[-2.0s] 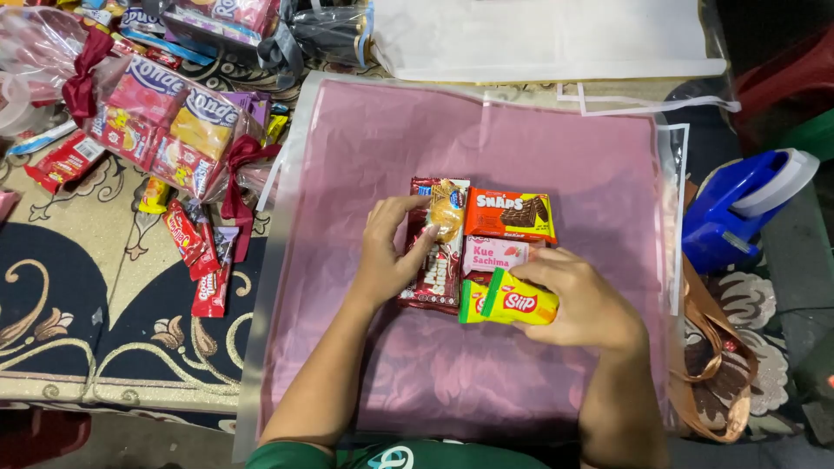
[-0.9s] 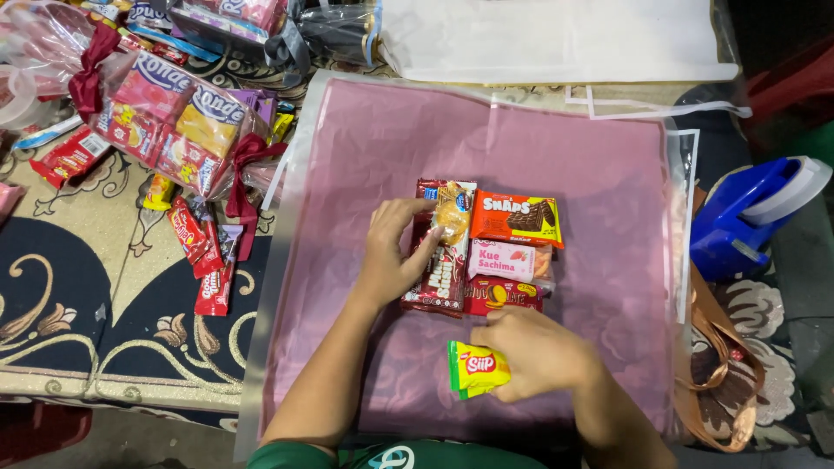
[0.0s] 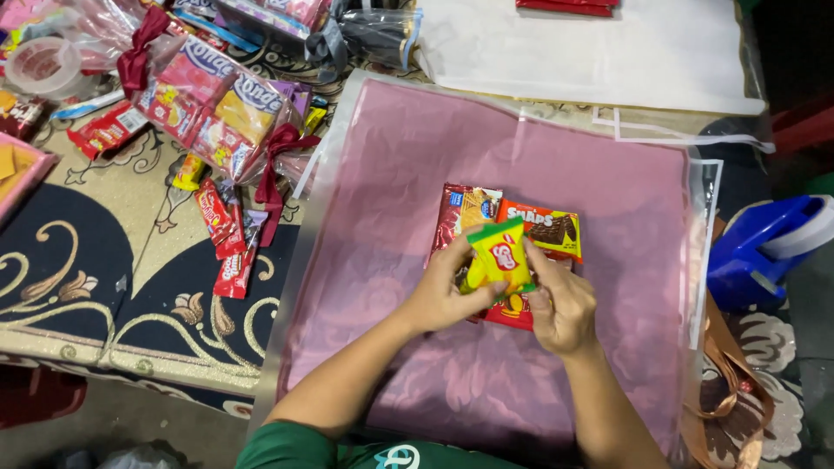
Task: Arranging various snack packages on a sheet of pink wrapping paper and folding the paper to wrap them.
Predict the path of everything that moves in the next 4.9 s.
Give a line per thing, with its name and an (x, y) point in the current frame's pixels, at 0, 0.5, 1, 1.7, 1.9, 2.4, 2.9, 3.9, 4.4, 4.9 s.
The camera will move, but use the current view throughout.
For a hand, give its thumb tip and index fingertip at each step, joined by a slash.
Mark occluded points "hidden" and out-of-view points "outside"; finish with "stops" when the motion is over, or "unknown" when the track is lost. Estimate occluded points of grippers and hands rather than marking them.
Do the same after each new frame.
yellow-green Siip snack packets: (499, 258) (245, 183) (273, 231) stops
red and lilac Good Time packet: (238, 264) (238, 264) (238, 264) (238, 264) (238, 264) (239, 240) (207, 230) (527, 250) (525, 240) (531, 233)
red and lilac Good Time packet: (232, 232) (232, 232) (232, 232) (232, 232) (232, 232) (229, 239) (200, 229) (523, 260) (511, 258) (510, 249)
red Jelly Gum packet: (214, 214) (214, 214) (214, 214) (210, 220) (208, 231) (214, 237) (191, 238) (514, 239) (506, 210) (474, 217)
left hand: (502, 289)/(498, 230) (268, 197)/(221, 184) (249, 234)/(244, 226) (225, 229)/(202, 207) (218, 250)/(201, 221) (247, 254)/(206, 227) (214, 249)/(191, 224) (533, 265)/(514, 255) (472, 203)/(476, 224) (433, 203)/(428, 222)
right hand: (542, 292)/(529, 245) (592, 232)/(600, 211) (591, 225)/(593, 208) (608, 221)/(608, 207) (605, 220)/(605, 207) (600, 219)/(600, 207) (598, 217)/(599, 206) (546, 254)/(559, 235) (566, 240)/(577, 228) (562, 233)/(579, 225)

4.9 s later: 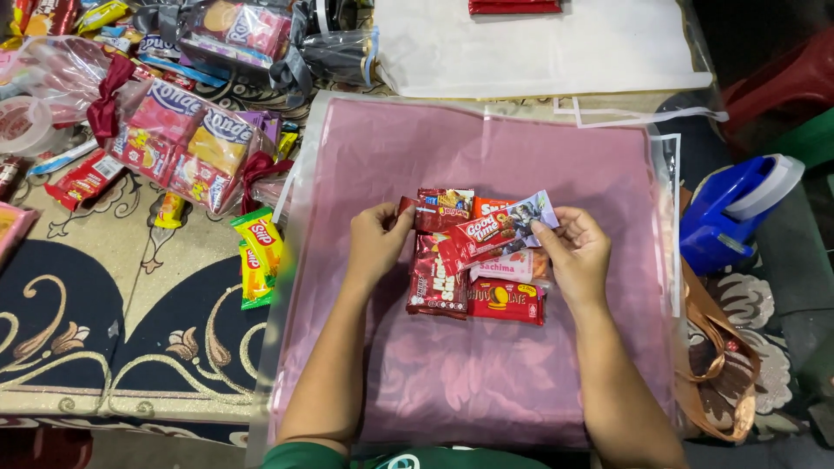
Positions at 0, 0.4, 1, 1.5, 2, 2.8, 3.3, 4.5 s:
red and lilac Good Time packet: (506, 227) (505, 227) (492, 253) (509, 272) (519, 308) (512, 304) stops
red Jelly Gum packet: (440, 219) (421, 217) (438, 227) stops
left hand: (408, 210)/(406, 229) (422, 212)/(397, 205) (477, 259)/(475, 236) (461, 241)/(463, 226) (456, 238)/(448, 205) (464, 243)/(457, 210) (464, 246)/(456, 211) (459, 233)/(447, 209)
right hand: (534, 223)/(549, 213) (544, 227)/(558, 217) (510, 263)/(522, 227) (525, 290)/(530, 252) (533, 327)/(537, 298) (515, 321)/(515, 301) (510, 324)/(513, 305) (500, 276)/(502, 239)

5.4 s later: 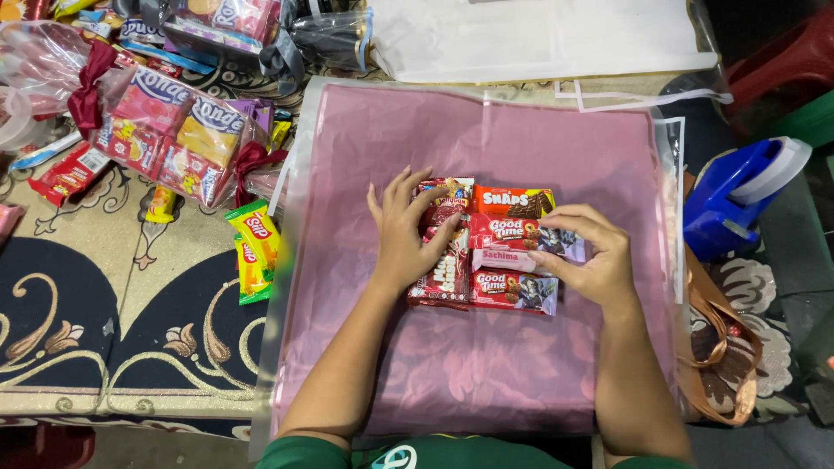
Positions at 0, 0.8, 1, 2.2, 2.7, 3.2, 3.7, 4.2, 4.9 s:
red and lilac Good Time packet: (524, 234) (532, 278) (530, 278) (516, 290) (515, 290) (514, 290) (514, 290) (514, 290) hidden
red Jelly Gum packet: (447, 211) (447, 211) (447, 211) (447, 211) (447, 211) (447, 211) (454, 205) (518, 265) (517, 288)
right hand: (532, 254)/(543, 223) (539, 295)/(538, 264) (535, 296)/(533, 265) (523, 314)/(533, 271) (531, 313)/(541, 267) (506, 231)/(512, 195) (450, 220)/(446, 187) (525, 283)/(535, 267) (521, 305)/(520, 266)

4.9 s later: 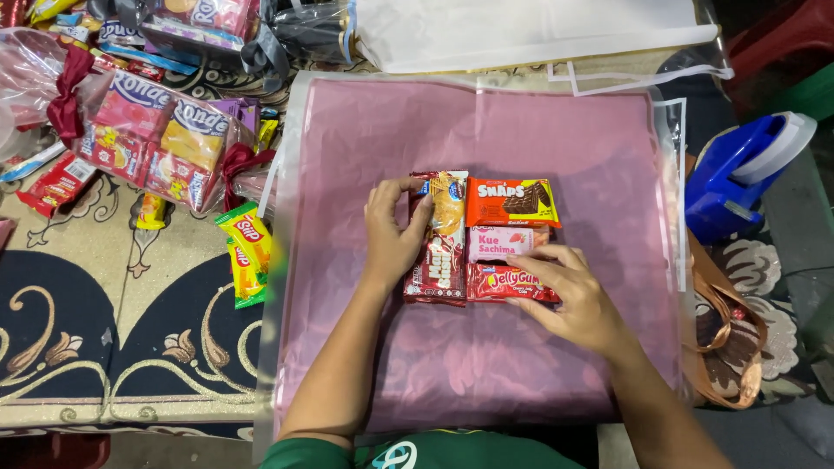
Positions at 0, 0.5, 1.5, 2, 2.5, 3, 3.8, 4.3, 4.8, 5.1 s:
strip of clear tape: hidden hidden hidden hidden hidden hidden (736, 207) (707, 267) (691, 301) (675, 313)
left hand: (431, 200)/(424, 187) (433, 201)/(424, 187) (445, 208)/(404, 163) (450, 208)/(410, 168) (412, 192)/(386, 165) (629, 225)/(649, 192) (701, 214)/(716, 196) stops
right hand: (516, 299)/(514, 260) (510, 293)/(506, 282) (520, 229)/(548, 176) (519, 229)/(546, 177) (745, 198)/(761, 195) (742, 193)/(745, 194) (749, 205)/(744, 206) (694, 293)/(690, 292) (659, 355)/(658, 353) (634, 369)/(630, 364)

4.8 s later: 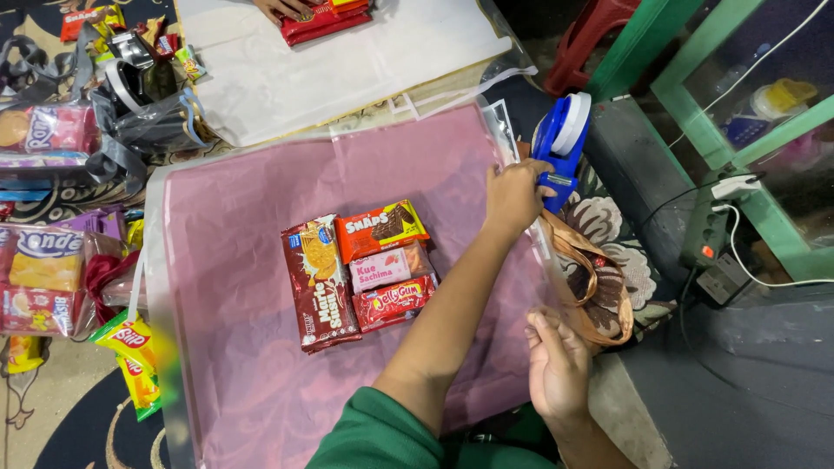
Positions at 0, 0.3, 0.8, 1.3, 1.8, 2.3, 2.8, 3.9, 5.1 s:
strip of clear tape: (546, 267) (541, 281) (525, 272) (531, 275) (531, 275) (516, 255) (415, 231) (389, 253) (393, 268)
left hand: (547, 188)/(552, 171) (543, 189)/(552, 171) (541, 185)/(542, 205) (561, 186)/(557, 196) (551, 191)/(552, 203) (534, 173)/(535, 178) (388, 144)/(381, 151) (371, 178)/(366, 173) (366, 205)/(369, 194)
right hand: (538, 322)/(535, 321) (526, 341)/(520, 338) (521, 339)/(511, 337) (517, 339)/(508, 336) (517, 337)/(508, 335) (500, 344)/(497, 334) (441, 334)/(451, 312) (415, 337)/(424, 329) (414, 329)/(403, 326)

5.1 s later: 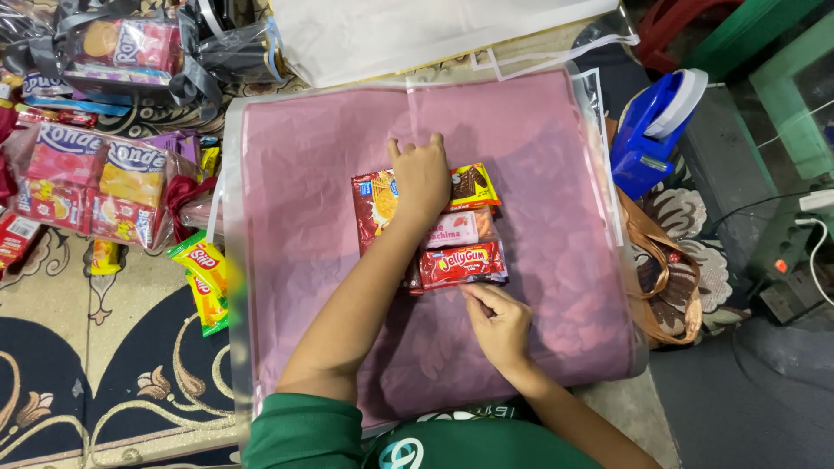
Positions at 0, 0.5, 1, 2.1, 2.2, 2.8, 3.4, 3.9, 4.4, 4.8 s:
orange Snaps packet: (464, 188) (464, 188) (464, 188) (464, 188) (464, 188) (464, 188) (464, 188) (464, 188) (448, 193) (447, 193)
left hand: (433, 162)/(438, 151) (433, 161)/(439, 154) (430, 161)/(437, 151) (432, 158)/(435, 126) (433, 158)/(435, 126) (429, 158)/(432, 128) (436, 148)/(434, 124) (378, 184)/(352, 157) (399, 217)/(352, 173) (398, 215)/(350, 173)
right hand: (469, 293)/(460, 288) (463, 295)/(458, 290) (472, 175)/(474, 160) (458, 162)/(453, 161) (455, 158)/(451, 160) (449, 158)/(432, 155) (471, 197)/(468, 173) (470, 256)/(491, 202) (466, 260)/(494, 193) (465, 260)/(489, 194)

